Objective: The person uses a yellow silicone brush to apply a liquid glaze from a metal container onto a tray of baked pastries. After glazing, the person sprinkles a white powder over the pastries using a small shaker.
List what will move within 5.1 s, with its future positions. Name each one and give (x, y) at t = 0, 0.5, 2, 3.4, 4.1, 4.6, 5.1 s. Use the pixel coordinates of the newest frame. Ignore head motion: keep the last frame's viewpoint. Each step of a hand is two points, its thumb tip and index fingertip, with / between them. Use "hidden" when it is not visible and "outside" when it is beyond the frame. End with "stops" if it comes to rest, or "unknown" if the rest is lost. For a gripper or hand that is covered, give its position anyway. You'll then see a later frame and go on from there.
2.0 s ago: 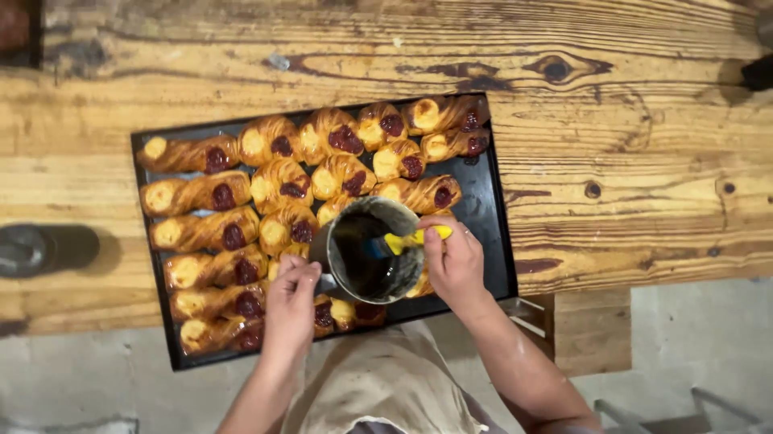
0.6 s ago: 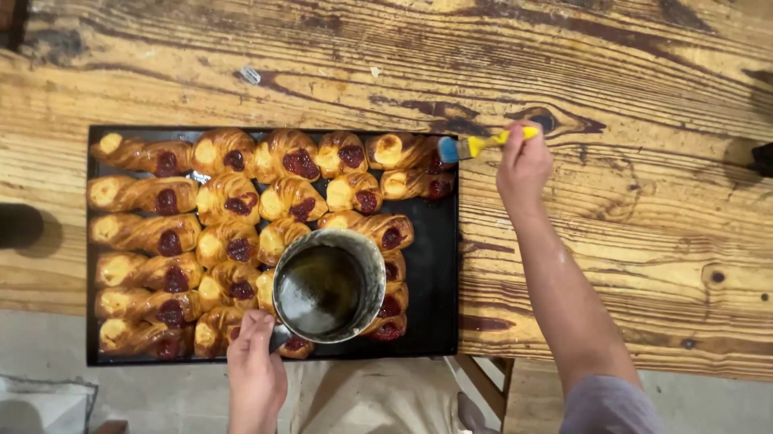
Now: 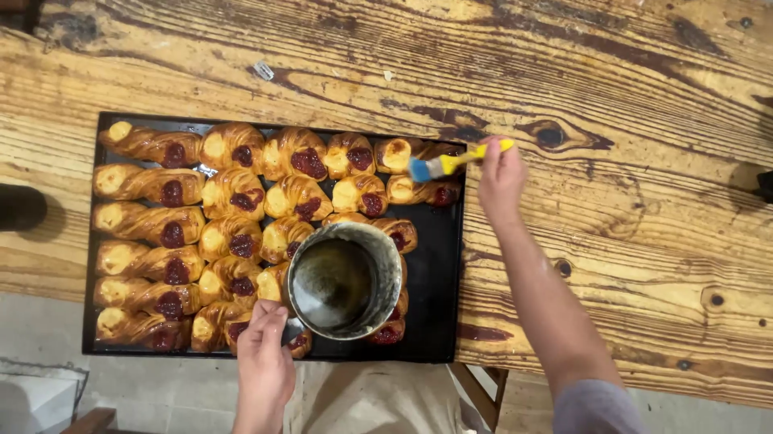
yellow brush with blue bristles: (459, 159) (421, 154) (495, 212) (395, 263) (434, 195) (477, 180) (447, 283)
metal glaze pot with handle: (343, 280) (337, 282) (379, 267) (359, 273) (351, 283) (336, 298) (324, 313)
left hand: (282, 312)/(286, 330) (275, 316)/(273, 340) (322, 288)/(318, 313) (302, 297)/(294, 323) (290, 312)/(288, 338) (273, 331)/(272, 356) (263, 350)/(265, 376)
right hand: (494, 140)/(480, 148) (442, 133)/(435, 135) (553, 202)/(534, 201) (428, 244)/(416, 239) (469, 179)/(458, 180) (518, 164)/(505, 170) (518, 270)/(492, 273)

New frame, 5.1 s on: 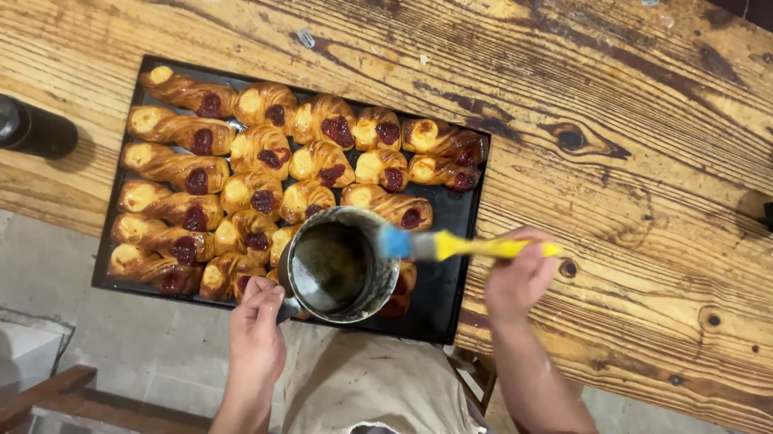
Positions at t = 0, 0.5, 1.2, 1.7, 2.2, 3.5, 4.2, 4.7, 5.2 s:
yellow brush with blue bristles: (466, 247) (416, 262) (417, 201) (471, 219) (456, 212) (422, 232) (400, 265) (397, 254) (368, 241)
metal glaze pot with handle: (341, 265) (344, 302) (307, 302) (304, 300) (305, 302) (273, 302) (287, 303) (245, 301) (226, 304)
left hand: (278, 291)/(277, 316) (286, 325)/(285, 346) (247, 330)/(251, 355) (243, 327)/(249, 347) (244, 330)/(246, 351) (214, 333)/(218, 357) (229, 327)/(231, 351) (179, 323)/(183, 347) (155, 321)/(152, 346)
right hand: (537, 239)/(512, 241) (463, 241)/(444, 242) (441, 180)/(437, 183) (505, 203)/(492, 211) (495, 198)/(482, 204) (475, 216)/(456, 220) (452, 250)/(437, 249) (428, 247)/(420, 246) (399, 231)/(395, 231)

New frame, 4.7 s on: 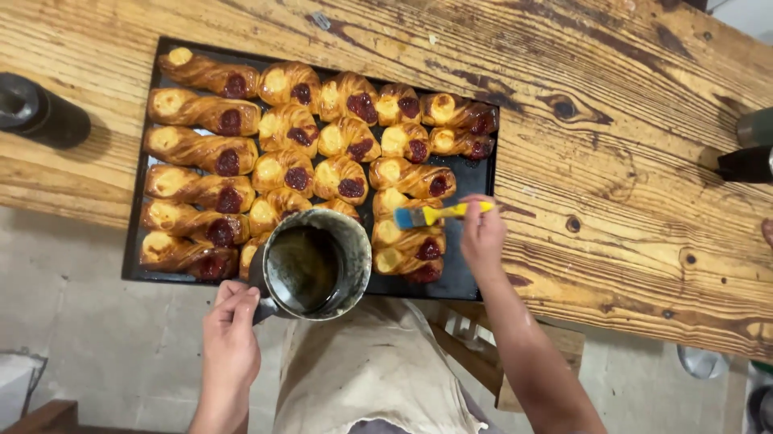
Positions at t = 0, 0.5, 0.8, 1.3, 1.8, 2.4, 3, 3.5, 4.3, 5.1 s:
yellow brush with blue bristles: (443, 213) (424, 198) (466, 199) (481, 253) (409, 258) (447, 245) (485, 271) (395, 263) (432, 245) (456, 277)
metal glaze pot with handle: (314, 265) (297, 269) (292, 271) (311, 274) (354, 269) (336, 279) (328, 275) (339, 273) (295, 279) (307, 281)
left hand: (253, 291)/(261, 314) (230, 292)/(231, 315) (220, 293)/(221, 314) (242, 287)/(240, 311) (294, 274)/(296, 294) (272, 288)/(265, 313) (266, 283)/(260, 307) (279, 280)/(280, 300) (225, 295)/(225, 317) (238, 293)/(232, 315)
right hand: (474, 203)/(463, 205) (455, 185)/(446, 188) (504, 191)/(493, 194) (539, 262)/(519, 259) (448, 252)/(431, 251) (484, 245)/(471, 243) (541, 282)/(524, 276) (433, 257)/(418, 255) (463, 238)/(452, 241) (484, 277)/(476, 274)

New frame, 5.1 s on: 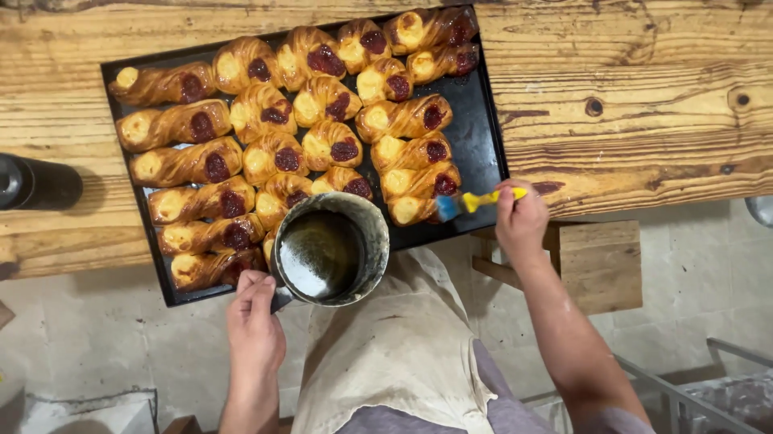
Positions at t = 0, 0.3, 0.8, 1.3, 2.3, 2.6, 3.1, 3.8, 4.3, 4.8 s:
yellow brush with blue bristles: (481, 200) (452, 244) (456, 214) (445, 214) (510, 207) (509, 170) (532, 212) (689, 143) (689, 143) hidden
metal glaze pot with handle: (330, 250) (346, 241) (354, 245) (326, 246) (326, 242) (330, 240) (377, 242) (635, 148) (639, 137) hidden
left hand: (268, 280)/(270, 302) (285, 269)/(291, 289) (291, 267)/(292, 292) (258, 280)/(258, 302) (266, 274)/(269, 295) (271, 272)/(274, 295) (330, 256)/(331, 279) (598, 133)/(588, 153) (597, 133)/(590, 160) (515, 223)/(510, 228)
right hand: (508, 189)/(500, 189) (513, 243)/(495, 233) (513, 201)/(495, 198) (482, 206)/(469, 205) (563, 203)/(545, 204) (558, 166)/(544, 168) (607, 209)/(593, 213) unknown

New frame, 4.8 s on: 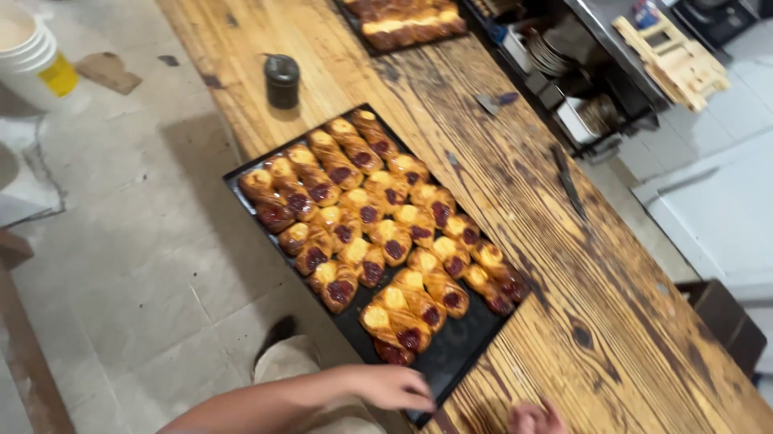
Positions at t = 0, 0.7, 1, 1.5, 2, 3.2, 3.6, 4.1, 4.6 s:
black cylindrical shaker: (281, 81) (281, 81) (273, 79) (274, 123) (272, 153) (349, 96) (321, 109) (355, 84) (380, 90)
left hand: (434, 407)/(423, 413) (167, 362)/(160, 360) (160, 304)/(163, 301) (229, 166)/(244, 137) (257, 173)/(275, 143) (224, 200)/(231, 215) (231, 196)/(247, 214) (230, 203)/(246, 229) (237, 214)/(254, 231)

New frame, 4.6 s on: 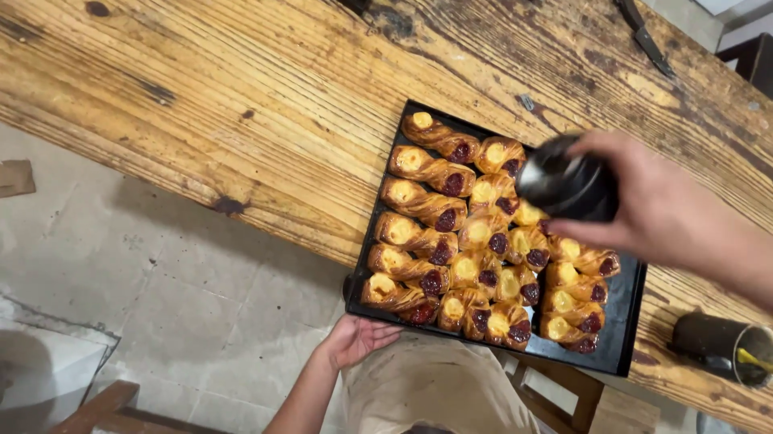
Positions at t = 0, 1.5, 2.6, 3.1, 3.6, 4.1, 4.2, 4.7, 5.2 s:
black cylindrical shaker: (568, 181) (624, 196) (744, 249) (761, 292) outside outside outside outside outside
left hand: (371, 312)/(396, 316) (400, 305)/(428, 312) (459, 327)/(484, 337) (484, 326)/(504, 332) (515, 336)/(536, 343) (533, 340)/(549, 347) (534, 341)/(549, 349) (530, 342)/(547, 354) (526, 344)/(545, 353)
right hand: (559, 246)/(560, 169) (611, 265)/(620, 188) (728, 309)/(745, 232) (754, 346)/(760, 270) outside outside outside outside outside

